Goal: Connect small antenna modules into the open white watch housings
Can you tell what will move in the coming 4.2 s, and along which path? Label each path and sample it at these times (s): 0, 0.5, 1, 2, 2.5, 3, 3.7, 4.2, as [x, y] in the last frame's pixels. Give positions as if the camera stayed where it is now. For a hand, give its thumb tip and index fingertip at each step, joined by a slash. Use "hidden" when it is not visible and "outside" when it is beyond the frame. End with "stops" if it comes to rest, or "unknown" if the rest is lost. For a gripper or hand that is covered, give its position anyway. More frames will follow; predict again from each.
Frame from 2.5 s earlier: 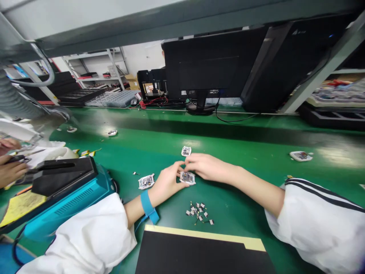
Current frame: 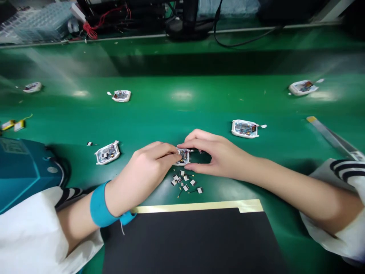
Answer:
open white watch housing: [182, 157] [187, 156] [188, 158] [190, 159] [189, 159] [186, 159] [184, 161] [182, 163]
small black stick tool: [200, 151] [200, 151] [202, 151] [203, 152] [203, 152] [207, 147] [196, 160] [193, 160]
left hand: [178, 161]/[180, 159] [182, 163]/[184, 163] [183, 162]/[187, 162] [183, 164]/[186, 161] [181, 162]/[185, 161] [183, 165]/[186, 161] [180, 163]/[182, 164] [177, 162]/[181, 163]
right hand: [187, 168]/[177, 149] [190, 164]/[180, 152] [191, 165]/[181, 152] [189, 165]/[184, 154] [188, 166]/[184, 154] [209, 147]/[201, 146] [195, 162]/[201, 167] [186, 163]/[203, 170]

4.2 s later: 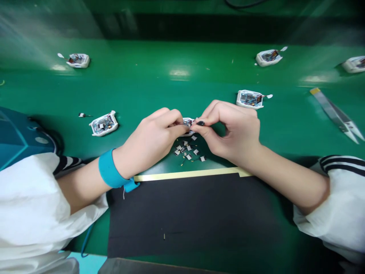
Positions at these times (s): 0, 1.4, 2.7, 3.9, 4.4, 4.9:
open white watch housing: [188, 126] [186, 118] [190, 118] [187, 124] [187, 124] [165, 63]
left hand: [181, 130]/[183, 133] [181, 131]/[189, 88] [185, 134]/[184, 90] [184, 135]/[183, 101] [183, 135]/[183, 103] [166, 76]/[160, 51]
right hand: [192, 126]/[209, 134] [193, 114]/[192, 117] [185, 108]/[185, 110] [187, 120]/[187, 122] [182, 114]/[186, 115] [226, 42]/[217, 29]

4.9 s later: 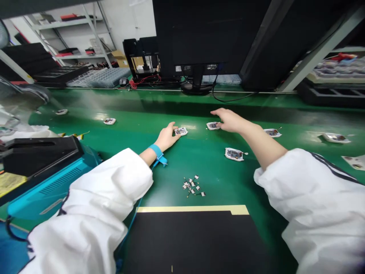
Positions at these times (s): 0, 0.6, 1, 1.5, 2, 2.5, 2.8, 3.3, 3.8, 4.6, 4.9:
open white watch housing: [213, 126] [194, 150] [198, 160] [202, 161] [205, 163] [207, 164] stops
small black stick tool: hidden [202, 148] [204, 154] [206, 161] stops
left hand: [181, 136]/[178, 124] [196, 181]/[197, 184] [193, 164]/[195, 165] [195, 167]/[196, 167] [196, 168]/[198, 168] [196, 167]/[197, 167] [196, 167]/[196, 169] [196, 168]/[198, 169] stops
right hand: [215, 123]/[210, 117] [194, 156]/[191, 148] [198, 163]/[191, 157] [199, 171]/[192, 161] stops

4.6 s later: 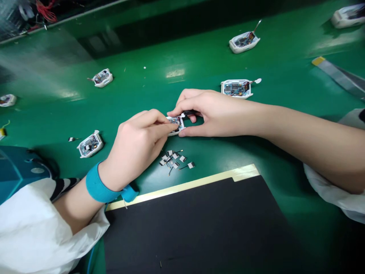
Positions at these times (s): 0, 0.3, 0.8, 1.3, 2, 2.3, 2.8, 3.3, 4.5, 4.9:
open white watch housing: [175, 125] [175, 124] [175, 124] [176, 124] [174, 125] [173, 125] [173, 125] [174, 118] [175, 134] [172, 128]
small black stick tool: [193, 113] [192, 113] [192, 113] [199, 108] [184, 119] [181, 119] [182, 113] hidden hidden hidden
left hand: [171, 130]/[177, 129] [171, 130]/[177, 129] [172, 130]/[178, 129] [172, 132]/[178, 130] [170, 130]/[174, 133] [169, 130]/[174, 133] [170, 132]/[175, 131] [158, 127]/[162, 79] [179, 144]/[170, 97] [177, 140]/[167, 98]
right hand: [179, 134]/[173, 121] [179, 135]/[172, 121] [179, 135]/[172, 120] [196, 109]/[181, 108] [181, 119]/[185, 125] [176, 118]/[189, 127] [176, 116]/[191, 122] [180, 121]/[182, 116] [170, 122]/[167, 127] [174, 119]/[171, 124]

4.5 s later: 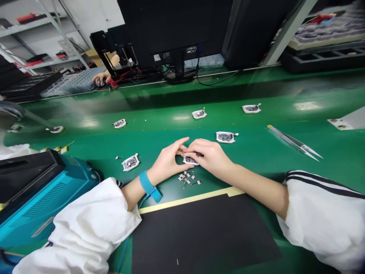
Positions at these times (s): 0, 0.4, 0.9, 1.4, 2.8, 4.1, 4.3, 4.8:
open white watch housing: [191, 159] [189, 156] [190, 157] [190, 158] [191, 158] [185, 159] [186, 160] [151, 121]
open white watch housing: [198, 114] [198, 114] [198, 114] [198, 114] [198, 114] [198, 114] [198, 114] [170, 116]
left hand: [193, 166]/[190, 139] [192, 163]/[188, 139] [192, 165]/[189, 141] [192, 166]/[190, 141] [192, 166]/[188, 142] [193, 167]/[188, 144] [193, 168]/[188, 143] [153, 118]/[150, 115]
right hand: [189, 152]/[187, 155] [191, 151]/[189, 153] [190, 152]/[188, 151] [191, 152]/[190, 154] [190, 151]/[190, 153] [184, 152]/[183, 153] [187, 153]/[186, 155] [170, 118]/[172, 115]

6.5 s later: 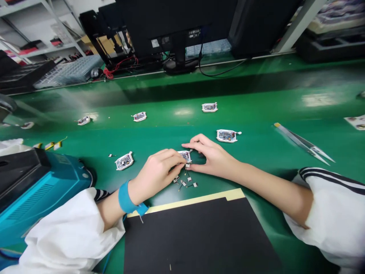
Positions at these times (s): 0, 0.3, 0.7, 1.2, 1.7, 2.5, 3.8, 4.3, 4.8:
small black stick tool: hidden hidden hidden hidden hidden hidden [207, 165] [194, 153] [192, 154]
small antenna module with wire: [187, 165] [185, 162] [184, 159] [186, 158] [187, 158] [187, 158] hidden hidden hidden
right hand: [188, 166]/[183, 147] [187, 163]/[184, 160] [192, 172]/[191, 161] [188, 166]/[183, 152] [188, 165]/[184, 153] [188, 165]/[185, 153] [207, 164]/[202, 161] [194, 156]/[197, 159] [188, 156]/[195, 160]

